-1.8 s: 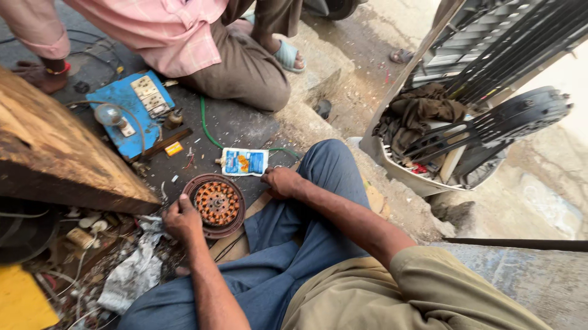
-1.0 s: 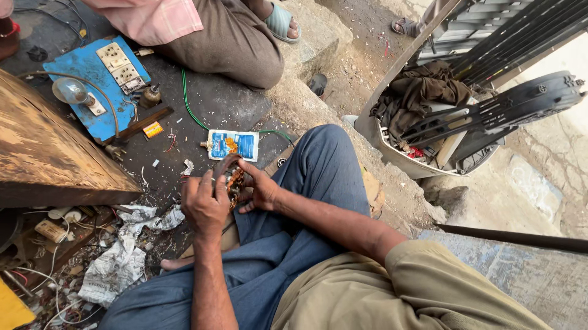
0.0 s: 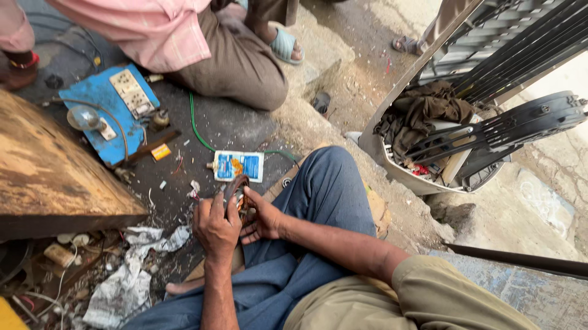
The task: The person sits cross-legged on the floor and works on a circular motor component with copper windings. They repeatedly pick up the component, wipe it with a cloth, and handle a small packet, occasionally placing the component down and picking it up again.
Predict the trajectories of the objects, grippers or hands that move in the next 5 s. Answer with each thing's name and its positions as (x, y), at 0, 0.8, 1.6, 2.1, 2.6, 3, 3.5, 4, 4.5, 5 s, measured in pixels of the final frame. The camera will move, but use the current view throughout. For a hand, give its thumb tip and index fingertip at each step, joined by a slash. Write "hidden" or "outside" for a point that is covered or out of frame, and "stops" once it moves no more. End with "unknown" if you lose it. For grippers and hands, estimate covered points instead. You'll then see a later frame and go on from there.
right hand: (244, 189)/(230, 209) (245, 197)/(249, 191) (243, 191)/(236, 200) (248, 190)/(233, 205) (249, 194)/(240, 199) (251, 186)/(230, 206) (251, 186)/(232, 209) (248, 188)/(231, 211) (248, 185)/(233, 207) (253, 186)/(238, 207)

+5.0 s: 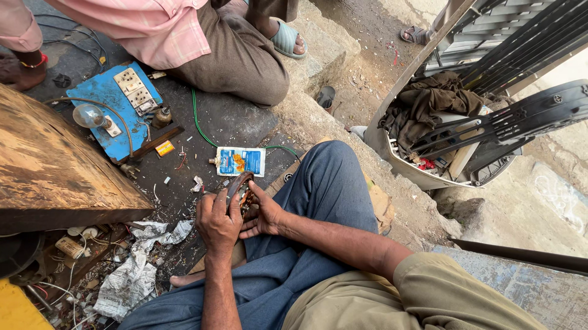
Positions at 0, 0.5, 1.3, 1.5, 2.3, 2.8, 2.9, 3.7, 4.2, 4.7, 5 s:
right hand: (254, 182)/(240, 204) (251, 183)/(242, 202) (249, 181)/(235, 203) (250, 184)/(238, 201) (236, 205)/(247, 182) (248, 186)/(243, 191) (246, 187)/(241, 191) (246, 189)/(240, 197) stops

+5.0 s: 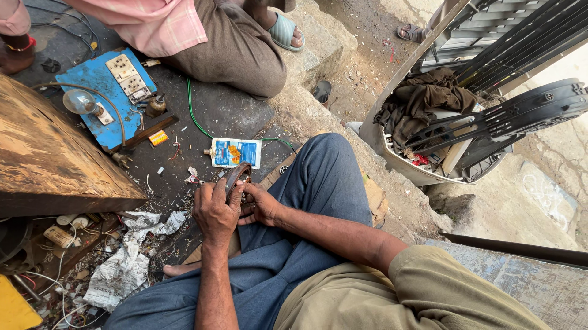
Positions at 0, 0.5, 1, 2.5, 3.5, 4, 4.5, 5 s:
left hand: (244, 186)/(224, 181) (244, 187)/(225, 182) (241, 185)/(223, 181) (217, 188)/(210, 184) (225, 187)/(217, 183) (236, 185)/(227, 181) stops
right hand: (240, 181)/(235, 189) (241, 181)/(234, 191) (240, 181)/(235, 189) (219, 210)/(230, 168) (240, 175)/(231, 186) (245, 172)/(232, 192) (244, 174)/(230, 194) (244, 174)/(228, 196)

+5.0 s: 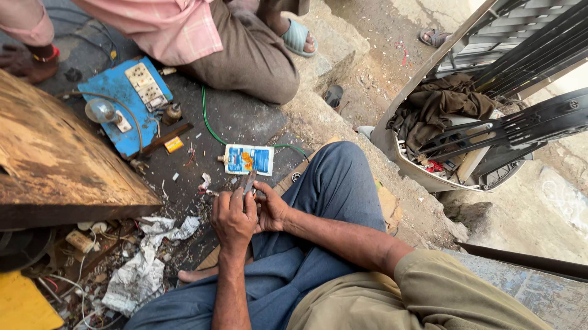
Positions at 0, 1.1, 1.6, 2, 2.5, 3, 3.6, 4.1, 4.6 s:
round brown fan motor with copper windings: (247, 194) (245, 190) (243, 191) (243, 192) (239, 195) (241, 198) (239, 199) (237, 201) (233, 203)
left hand: (249, 193)/(242, 189) (247, 191)/(239, 187) (246, 192)/(238, 189) (244, 192)/(237, 190) (246, 194)/(233, 192) (242, 195)/(231, 192) (239, 195)/(228, 195) (235, 197)/(226, 198) (228, 202)/(218, 203)
right hand: (257, 181)/(240, 201) (258, 178)/(241, 198) (255, 179)/(237, 194) (250, 179)/(234, 199) (244, 189)/(241, 190) (312, 201)/(290, 183) (357, 171)/(330, 161) (352, 175)/(329, 164) (349, 177)/(329, 167)

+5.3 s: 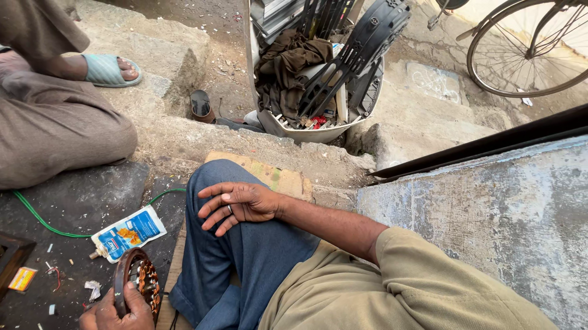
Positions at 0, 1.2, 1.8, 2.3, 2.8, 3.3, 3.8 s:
round brown fan motor with copper windings: (137, 286) (135, 275) (134, 275) (133, 276) (137, 271) (135, 280) (145, 275)
left hand: (129, 289)/(114, 296) (134, 280)/(116, 286) (133, 278)/(116, 285) (132, 279)/(115, 286) (129, 274)/(112, 284) (85, 307)/(79, 309) (92, 292)/(86, 294)
right hand: (225, 194)/(200, 196) (146, 256)/(154, 251) (144, 271)/(146, 260) (142, 270)/(149, 259) (150, 256)/(147, 276) (148, 255)/(143, 274) (146, 254)/(139, 275)

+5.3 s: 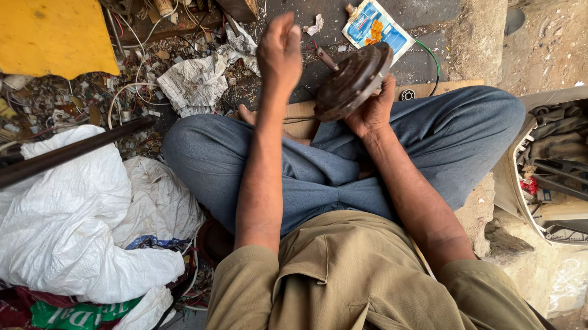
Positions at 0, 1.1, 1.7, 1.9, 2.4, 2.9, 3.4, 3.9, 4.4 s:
round brown fan motor with copper windings: (354, 82) (362, 80) (354, 84) (355, 82) (358, 74) (361, 61) (349, 47) (317, 55) (319, 56)
left hand: (299, 21)/(297, 14) (377, 112)/(370, 63) (315, 62)/(320, 48) (310, 56)/(310, 54) (319, 35)/(322, 56) (301, 22)/(301, 24) (343, 59)/(332, 47) (293, 52)/(287, 61) (291, 49)/(285, 52)
right hand: (389, 71)/(350, 69) (382, 73)/(356, 68) (390, 68)/(357, 66) (392, 68)/(358, 62) (399, 56)/(357, 45) (385, 47)/(371, 41) (344, 34)/(352, 18) (299, 57)/(336, 21) (370, 51)/(404, 8)

